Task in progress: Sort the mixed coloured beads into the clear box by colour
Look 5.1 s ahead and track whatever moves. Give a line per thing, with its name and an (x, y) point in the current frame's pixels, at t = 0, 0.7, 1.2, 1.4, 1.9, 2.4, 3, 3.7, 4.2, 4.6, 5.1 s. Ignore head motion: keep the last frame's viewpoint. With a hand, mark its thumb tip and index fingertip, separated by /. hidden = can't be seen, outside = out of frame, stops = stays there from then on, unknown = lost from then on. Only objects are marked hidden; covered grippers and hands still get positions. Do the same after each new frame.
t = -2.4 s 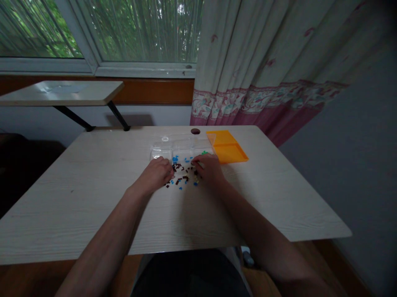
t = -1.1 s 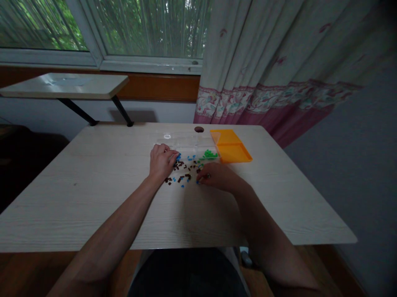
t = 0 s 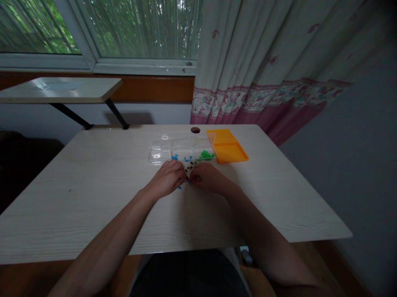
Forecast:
left hand: (186, 179)/(185, 179) (173, 155)/(172, 155) (174, 164)/(174, 165) (171, 172)/(171, 174) (174, 177)/(174, 176) (177, 172)/(176, 174) (174, 157)/(172, 158) (175, 156)/(175, 156) (182, 183)/(179, 180) (175, 180)/(179, 178) (179, 182)/(180, 178)
right hand: (193, 181)/(191, 183) (193, 154)/(193, 155) (183, 175)/(183, 175) (181, 189)/(179, 186) (187, 170)/(186, 170) (194, 159)/(194, 161) (192, 156)/(191, 157) (180, 176)/(178, 176) (191, 163)/(190, 163) stops

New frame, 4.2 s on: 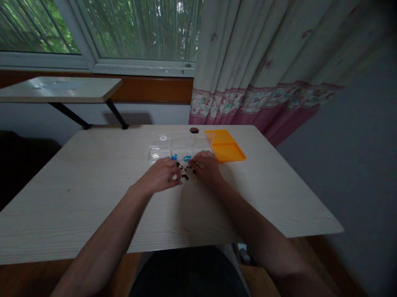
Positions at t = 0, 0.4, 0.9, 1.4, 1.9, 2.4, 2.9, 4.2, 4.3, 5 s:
left hand: (181, 182)/(179, 180) (175, 180)/(179, 177) (179, 181)/(179, 178) (181, 178)/(179, 178) (176, 159)/(174, 160) (173, 156)/(173, 155) (166, 163)/(168, 161) (170, 165)/(167, 167) (172, 162)/(169, 163) (168, 157)/(171, 156)
right hand: (190, 163)/(189, 163) (189, 163)/(189, 163) (190, 161)/(190, 162) (195, 155)/(195, 156) (197, 154)/(196, 153) (198, 165)/(197, 165) (198, 167)/(197, 167) (192, 155)/(191, 155) (194, 155)/(193, 155) (194, 164)/(193, 163)

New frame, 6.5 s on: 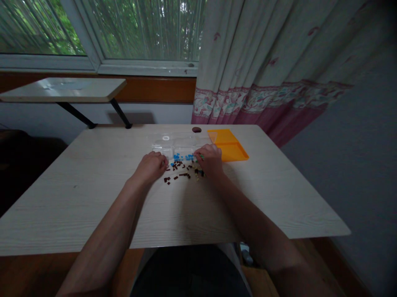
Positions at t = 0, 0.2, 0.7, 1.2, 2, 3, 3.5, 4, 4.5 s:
left hand: (166, 165)/(166, 166) (166, 165)/(166, 166) (171, 156)/(169, 158) (175, 154)/(175, 154) (170, 165)/(173, 163) (178, 159)/(177, 161) (181, 160)/(181, 161) (182, 162)/(183, 162) (168, 162)/(173, 162)
right hand: (195, 154)/(196, 155) (196, 153)/(196, 154) (203, 171)/(201, 170) (204, 170)/(203, 171) (200, 163)/(199, 164) (193, 153)/(191, 149) (184, 162)/(182, 161) (186, 161)/(184, 162) (193, 152)/(191, 152)

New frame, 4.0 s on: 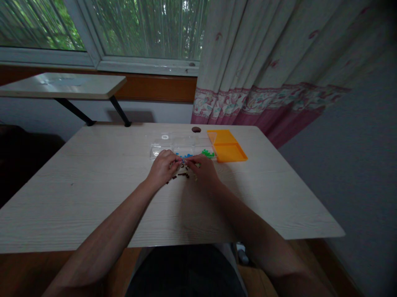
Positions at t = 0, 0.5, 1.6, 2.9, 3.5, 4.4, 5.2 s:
left hand: (181, 162)/(182, 162) (167, 161)/(172, 161) (174, 156)/(172, 157) (178, 165)/(178, 165) (168, 164)/(169, 162) (171, 166)/(172, 167) (169, 164)/(171, 164)
right hand: (185, 161)/(183, 161) (192, 152)/(190, 152) (194, 154)/(192, 152) (197, 162)/(198, 163) (211, 149)/(210, 151) (203, 163)/(201, 161) (202, 165)/(201, 164)

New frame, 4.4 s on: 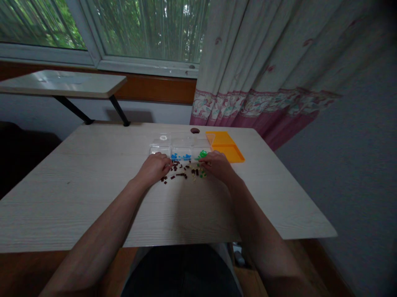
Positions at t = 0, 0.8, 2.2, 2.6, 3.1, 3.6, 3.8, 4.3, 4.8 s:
left hand: (169, 166)/(170, 167) (168, 164)/(170, 164) (168, 166)/(170, 168) (165, 168)/(167, 168) (169, 170)/(168, 172) (178, 170)/(176, 171) (180, 171)/(177, 171) (172, 160)/(173, 161) (183, 169)/(183, 168)
right hand: (202, 163)/(199, 162) (200, 166)/(199, 165) (205, 152)/(204, 153) (195, 168)/(193, 168) (195, 167)/(192, 167) (185, 171)/(181, 167) (182, 171)/(179, 171) (190, 162)/(189, 163) (185, 165)/(186, 169)

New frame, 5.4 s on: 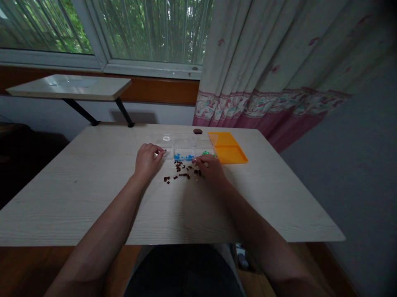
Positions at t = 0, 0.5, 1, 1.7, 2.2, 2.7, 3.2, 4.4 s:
left hand: (165, 151)/(162, 153) (162, 151)/(160, 153) (161, 152)/(161, 151) (179, 169)/(182, 167) (184, 166)/(184, 164) (172, 154)/(171, 155) (165, 151)/(163, 153) (162, 151)/(161, 153)
right hand: (194, 159)/(193, 164) (191, 166)/(190, 167) (182, 172)/(180, 168) (185, 167)/(184, 168) (186, 162)/(185, 165) (190, 162)/(188, 163) (189, 170)/(190, 170) (190, 161)/(189, 162)

